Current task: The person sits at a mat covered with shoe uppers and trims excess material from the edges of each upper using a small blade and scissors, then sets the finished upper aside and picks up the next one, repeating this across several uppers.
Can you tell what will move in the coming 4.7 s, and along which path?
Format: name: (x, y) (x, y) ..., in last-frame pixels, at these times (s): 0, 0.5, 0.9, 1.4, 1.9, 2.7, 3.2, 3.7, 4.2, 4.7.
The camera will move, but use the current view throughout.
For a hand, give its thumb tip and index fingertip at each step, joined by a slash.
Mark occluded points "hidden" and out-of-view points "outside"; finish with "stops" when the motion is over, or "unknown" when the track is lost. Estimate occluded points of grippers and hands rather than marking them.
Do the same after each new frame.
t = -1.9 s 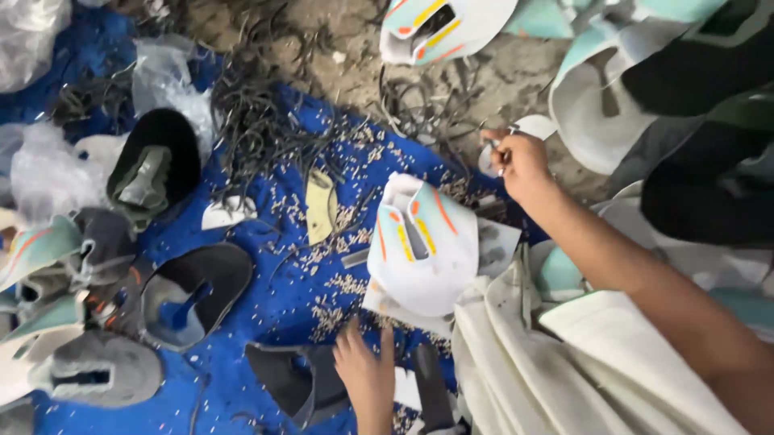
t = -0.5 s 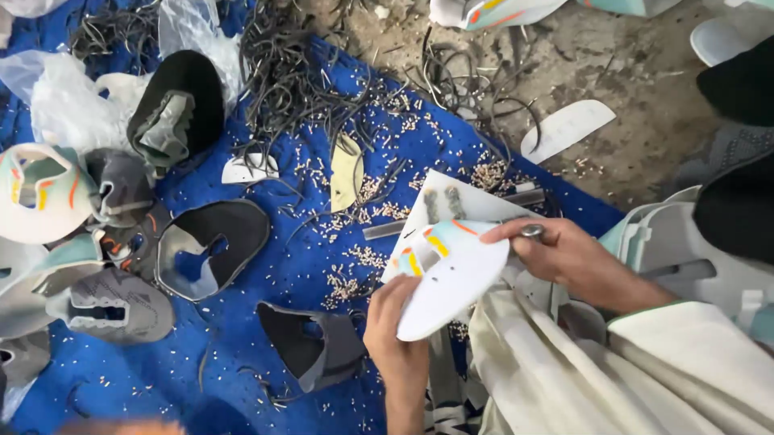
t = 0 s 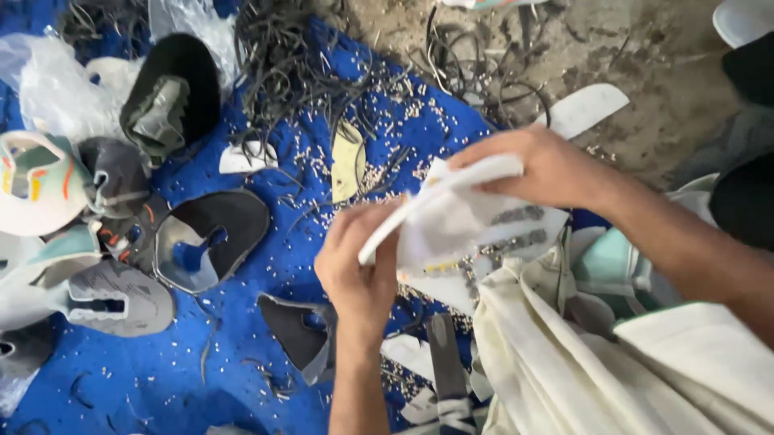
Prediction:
white and mint shoe upper with orange stripes: (438, 215) (446, 220) (461, 238) (455, 230) stops
small metal hole punch: hidden hidden hidden (469, 192) (451, 205) (468, 175) (453, 221) (454, 181) (454, 169) (453, 157)
flat metal striking bar with wrapped handle: (449, 372) (449, 372) (449, 372) (447, 368) (439, 374) (418, 300) (416, 373) outside (332, 381) (375, 303)
left hand: (390, 219)/(392, 199) (434, 290)/(442, 263) (484, 319)/(474, 291) (487, 429)/(424, 382) (469, 431)/(429, 384) (469, 342)/(445, 334) (467, 345)/(428, 335) (453, 406)/(391, 389) (456, 354)/(421, 342) (451, 339)/(420, 332)
right hand: (479, 196)/(456, 164) (512, 239)/(480, 210) (513, 280)/(497, 258) (459, 204)/(453, 199) (453, 216)/(449, 217) (457, 186)/(450, 190) (457, 219)/(442, 214) (448, 189)/(444, 194) (446, 172)/(439, 176) (445, 156)/(440, 160)

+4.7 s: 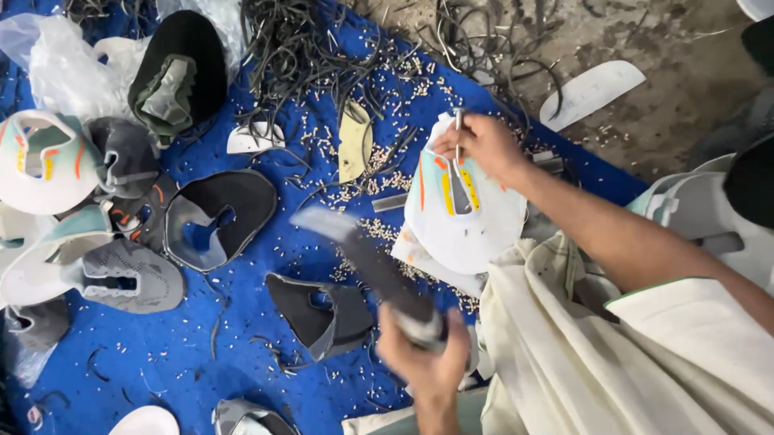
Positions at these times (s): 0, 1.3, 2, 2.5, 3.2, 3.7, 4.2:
small metal hole punch: (458, 133) (451, 172) (446, 181) (445, 183) (438, 142) (439, 136) (443, 134)
flat metal striking bar with wrapped handle: (377, 273) (392, 304) (400, 279) (425, 263) (339, 307) (384, 272) (405, 258)
left hand: (453, 310)/(423, 304) (450, 338)/(430, 331) (451, 317)/(430, 314) (463, 299)/(444, 300) (445, 318)/(416, 312) (447, 309)/(422, 301) (454, 293)/(435, 284)
right hand: (450, 131)/(445, 136) (442, 177)/(439, 186) (437, 185)/(435, 191) (434, 183)/(431, 188) (429, 145)/(426, 153) (432, 133)/(428, 143) (437, 139)/(434, 146)

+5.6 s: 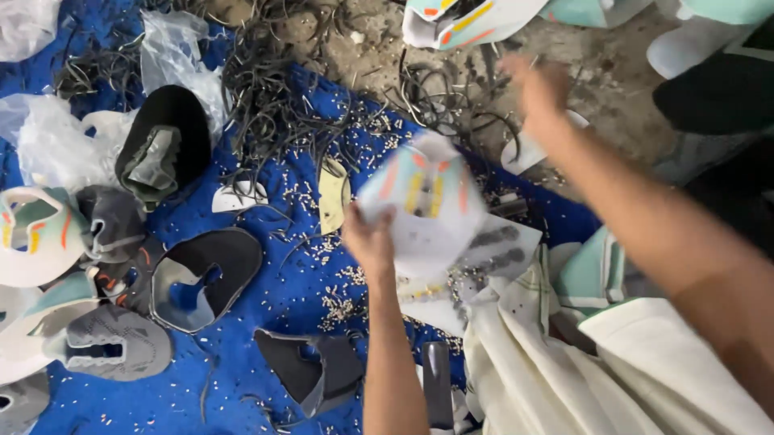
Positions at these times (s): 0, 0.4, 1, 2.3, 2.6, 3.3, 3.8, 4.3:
white and mint shoe upper with orange stripes: (423, 203) (35, 248) stops
white and mint shoe upper with orange stripes: (466, 21) (422, 56) (378, 304) (413, 246) (422, 249) stops
small metal hole punch: hidden hidden (418, 339) hidden (472, 201) (424, 234) (436, 239) (427, 231)
flat metal striking bar with wrapped handle: (437, 384) (437, 384) hidden hidden hidden (415, 385) (418, 314) outside
left hand: (384, 221)/(362, 216) (377, 337)/(367, 330) (450, 337)/(421, 322) (435, 318)/(432, 280) (457, 355)/(439, 320) outside/(417, 410) (457, 361)/(438, 356) (424, 411)/(416, 388)
right hand: (517, 72)/(516, 70) (426, 78)/(430, 48) (401, 368)/(385, 339) (488, 269)/(450, 239) (463, 223)/(464, 212) (428, 247)/(415, 244) (441, 250)/(431, 245) (428, 240)/(425, 237)

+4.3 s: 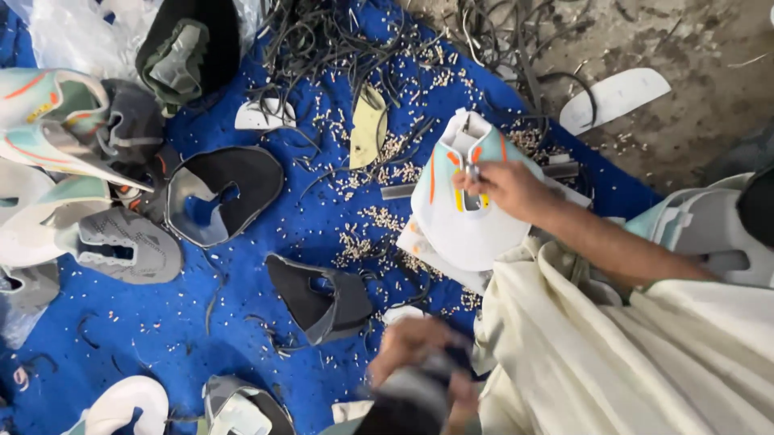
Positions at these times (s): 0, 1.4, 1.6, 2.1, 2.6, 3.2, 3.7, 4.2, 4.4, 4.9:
small metal hole punch: (472, 179) (479, 132) (472, 132) (491, 116) (475, 147) (457, 183) (447, 168) (454, 143) (452, 164) (455, 149)
flat metal striking bar with wrapped handle: (405, 405) (429, 250) (315, 379) (429, 253) (456, 221) (419, 401) (342, 406) (370, 280) (393, 381) (388, 389)
left hand: (444, 359)/(437, 336) (473, 293)/(450, 282) (469, 319)/(428, 308) (473, 303)/(451, 295) (478, 276)/(452, 272) (414, 412)/(412, 384) (438, 366)/(397, 344) (450, 318)/(416, 305) (452, 311)/(409, 289) (465, 336)/(417, 316)
right hand: (470, 189)/(468, 185) (468, 137)/(463, 140) (467, 132)/(461, 136) (484, 112)/(476, 120) (482, 140)/(477, 134) (452, 193)/(449, 192) (441, 170)/(438, 178) (447, 153)/(441, 160) (447, 173)/(441, 171) (443, 154)/(442, 154)

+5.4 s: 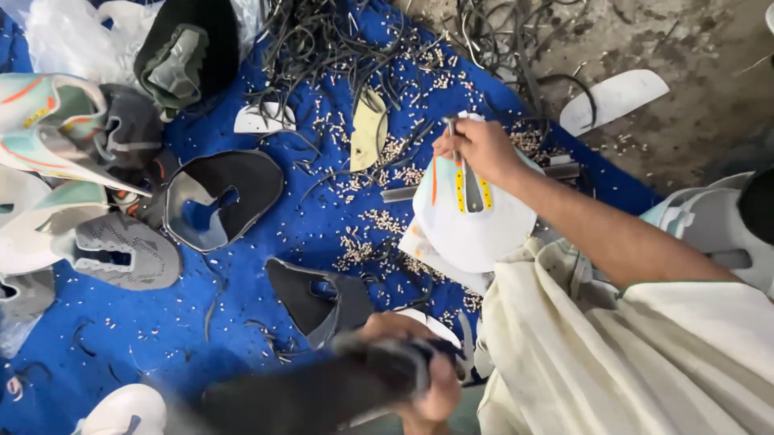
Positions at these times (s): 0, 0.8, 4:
small metal hole punch: (453, 138) (446, 167) hidden
flat metal striking bar with wrapped handle: (308, 389) (389, 335) (479, 323)
left hand: (450, 324)/(414, 312) (462, 301)/(433, 286) (468, 335)/(473, 323)
right hand: (449, 140)/(446, 147) (444, 174)/(447, 169) outside

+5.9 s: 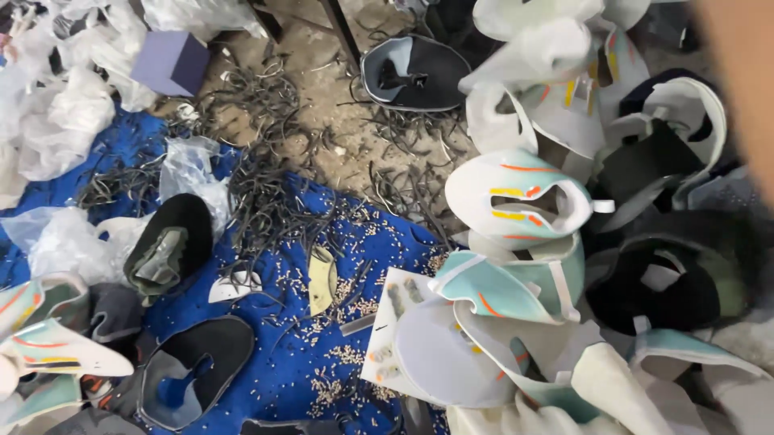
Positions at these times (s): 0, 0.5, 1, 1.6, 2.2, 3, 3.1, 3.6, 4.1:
small metal hole punch: hidden hidden (461, 126) (672, 406) outside outside outside (749, 404) (700, 184)
white and mint shoe upper with orange stripes: (450, 353) (450, 353) (450, 353) (453, 314) (449, 261) stops
white and mint shoe upper with orange stripes: (538, 362) (538, 362) (538, 362) (539, 339) (515, 307) stops
white and mint shoe upper with orange stripes: (689, 381) (689, 381) (689, 381) (689, 381) (763, 424) outside stops
white and mint shoe upper with orange stripes: hidden hidden hidden outside outside outside outside (740, 298) (603, 190)

